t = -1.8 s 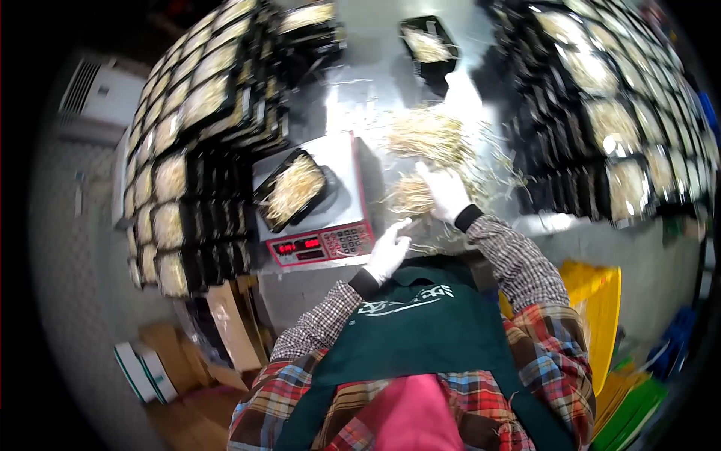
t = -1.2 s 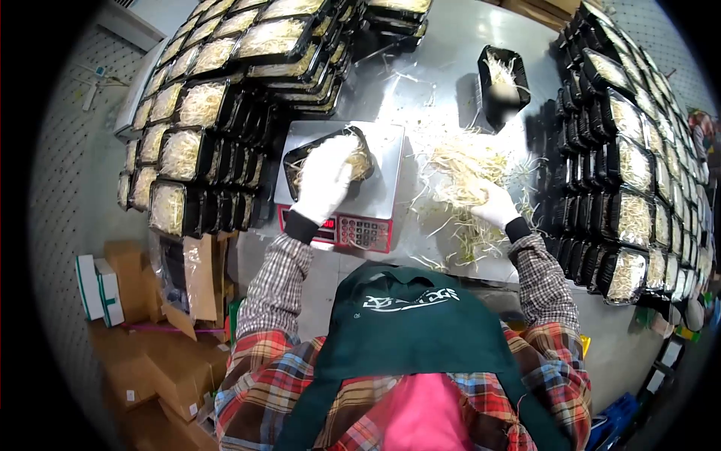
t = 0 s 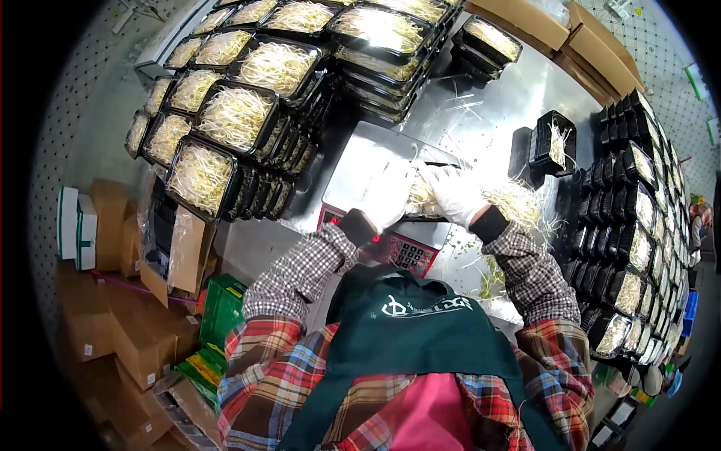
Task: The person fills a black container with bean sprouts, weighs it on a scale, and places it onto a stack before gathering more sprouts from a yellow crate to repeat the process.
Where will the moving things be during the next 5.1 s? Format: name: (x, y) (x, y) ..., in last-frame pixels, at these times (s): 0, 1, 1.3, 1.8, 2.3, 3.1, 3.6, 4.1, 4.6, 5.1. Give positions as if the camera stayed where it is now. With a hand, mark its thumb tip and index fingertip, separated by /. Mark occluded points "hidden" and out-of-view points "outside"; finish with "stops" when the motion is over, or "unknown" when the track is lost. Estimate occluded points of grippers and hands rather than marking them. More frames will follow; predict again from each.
black plastic sprout tray: (419, 189) (421, 191) (427, 193) (422, 194) (427, 196) (419, 192) (421, 197) (426, 197) (424, 193) (433, 182)
bunch of bean sprouts: (513, 203) (513, 203) (504, 208) (524, 216) (504, 214) (512, 212) stops
left hand: (410, 196)/(412, 168) (429, 204)/(420, 161) (421, 208)/(419, 163) (441, 216)/(445, 176) (431, 221)/(443, 170) (425, 187)/(422, 178) (362, 189)/(365, 176) (412, 214)/(416, 172) (423, 196)/(423, 170) (389, 202)/(397, 190)
right hand: (427, 208)/(420, 163) (464, 187)/(455, 172) (521, 229)/(517, 200) (457, 212)/(458, 184) (521, 227)/(525, 211) (428, 187)/(431, 178) (471, 212)/(476, 172) (447, 215)/(450, 166) (428, 189)/(429, 177) (482, 126)/(487, 112)

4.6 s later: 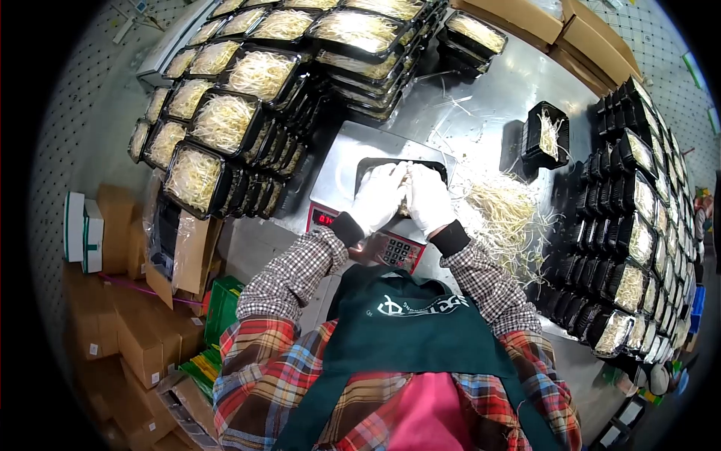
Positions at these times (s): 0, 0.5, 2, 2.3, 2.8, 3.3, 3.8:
left hand: (404, 190)/(403, 165) (361, 194)/(368, 183) (379, 196)/(370, 154) (409, 182)/(402, 147) (411, 186)/(403, 154) (377, 162)/(364, 136) (358, 188)/(351, 186)
right hand: (407, 183)/(409, 171) (470, 121)/(475, 107) (448, 175)/(447, 164) (435, 161)/(435, 153) (434, 167)/(439, 167) (436, 187)/(446, 195) (435, 205)/(441, 206)

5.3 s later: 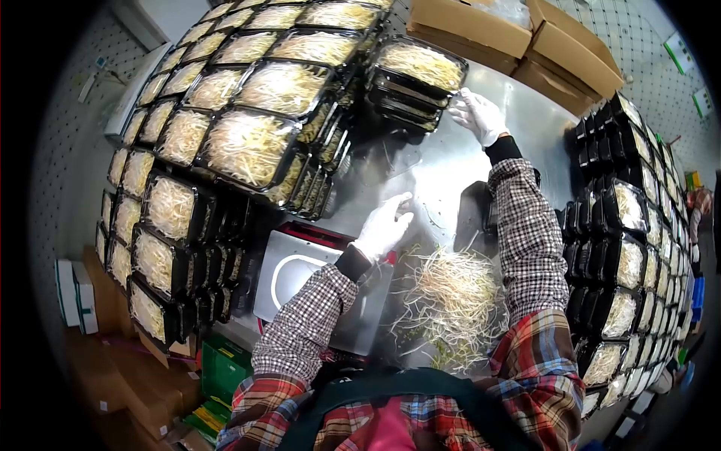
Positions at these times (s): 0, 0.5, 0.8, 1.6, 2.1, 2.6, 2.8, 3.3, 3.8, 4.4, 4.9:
black plastic sprout tray: (514, 200) (514, 200) (517, 198) (294, 319) (239, 315) (289, 302) (308, 292) stops
bunch of bean sprouts: (453, 288) (453, 288) (453, 288) (453, 288) (455, 282) (452, 298) (447, 291) (446, 291) (454, 288) (430, 294) (436, 287)
left hand: (409, 218)/(406, 196) (394, 283)/(397, 261) (377, 311)/(379, 289) (242, 328)/(255, 311) (198, 332)/(207, 319) (241, 311)/(255, 303) (265, 301)/(273, 295) (443, 315)/(446, 271) (428, 298)/(425, 293) (429, 327)/(412, 285) (407, 306)/(408, 297)
right hand: (464, 90)/(459, 92) (547, 210)/(545, 211) (536, 212)/(542, 215) (358, 291)/(356, 273) (464, 313)/(468, 304) (457, 332)/(487, 300) (448, 322)/(474, 282) (447, 313)/(454, 274) (484, 292)/(484, 285) (438, 321)/(444, 277) (455, 302)/(462, 278)

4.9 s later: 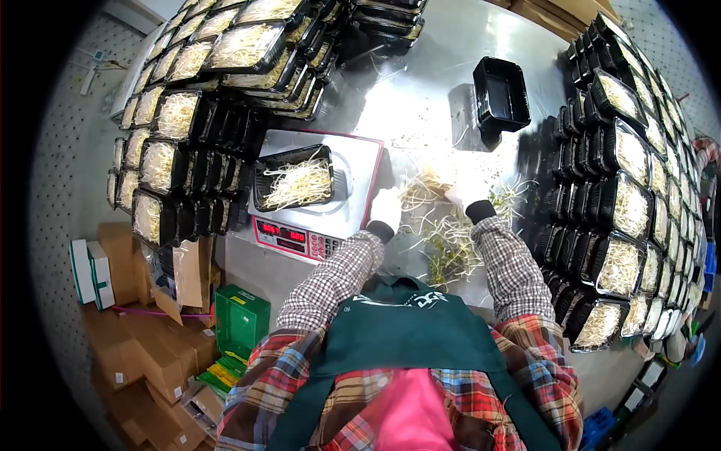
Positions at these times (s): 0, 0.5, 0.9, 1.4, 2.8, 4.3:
black plastic sprout tray: (294, 179) (294, 179) (298, 179) (299, 192) (307, 190) (314, 188)
bunch of bean sprouts: (430, 184) (436, 188) (439, 164) (279, 196) (298, 191) (319, 190)
left hand: (400, 198)/(401, 191) (429, 232)/(430, 225) (262, 177)/(258, 152) (298, 200)/(273, 165) (308, 211)/(275, 156) (308, 209)/(305, 167)
right hand: (449, 191)/(454, 167) (440, 200)/(455, 182) (446, 191)/(436, 152) (306, 197)/(278, 171) (319, 183)/(314, 168) (385, 158)/(387, 151)

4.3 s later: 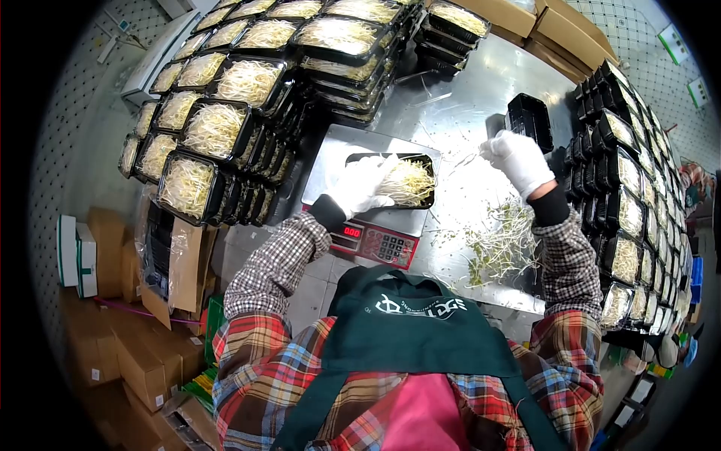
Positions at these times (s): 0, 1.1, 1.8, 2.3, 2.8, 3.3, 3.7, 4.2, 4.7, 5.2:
small handful of bean sprouts: (507, 231) (507, 231) (507, 231) (505, 229) (481, 230) (474, 244) (466, 247) (481, 254) (472, 243) (455, 253)
left hand: (389, 198)/(395, 158) (393, 193)/(396, 152) (447, 236)/(451, 205) (477, 226)/(472, 195) (500, 219)/(512, 194) (487, 236)/(493, 229) (475, 249)/(484, 229) (467, 261)/(473, 226) (483, 251)/(480, 255) (471, 239)/(474, 234)
right hand: (482, 157)/(481, 153) (391, 179)/(394, 176) (461, 151)/(462, 141) (492, 199)/(490, 191) (514, 215)/(518, 201) (510, 245)/(516, 222) (499, 258)/(505, 240) (509, 276)/(537, 247) (484, 262)/(503, 244) (475, 255)/(482, 239)

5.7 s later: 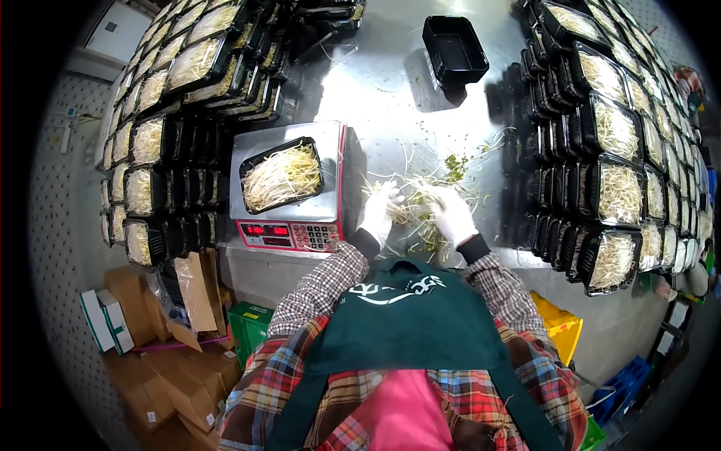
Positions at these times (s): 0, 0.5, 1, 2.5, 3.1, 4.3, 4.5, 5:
small handful of bean sprouts: (412, 197) (421, 195) (501, 34) (452, 51) stops
clump of green sprout scraps: (434, 225) (434, 225) (434, 225) (447, 218) (443, 214) (443, 222) (437, 230) (469, 364)
left hand: (382, 182)/(393, 183) (390, 185)/(393, 189) (440, 219)/(446, 198) (411, 225)/(412, 194) (439, 244)/(438, 237) (398, 261)/(390, 212) (428, 245)/(428, 203) (447, 359)/(449, 351)
right hand: (427, 204)/(424, 190) (427, 200)/(426, 190) (486, 40)/(488, 31) (465, 245)/(487, 206) (439, 238)/(457, 215) (480, 163)/(489, 152) (443, 210)/(449, 197) (462, 382)/(476, 379)

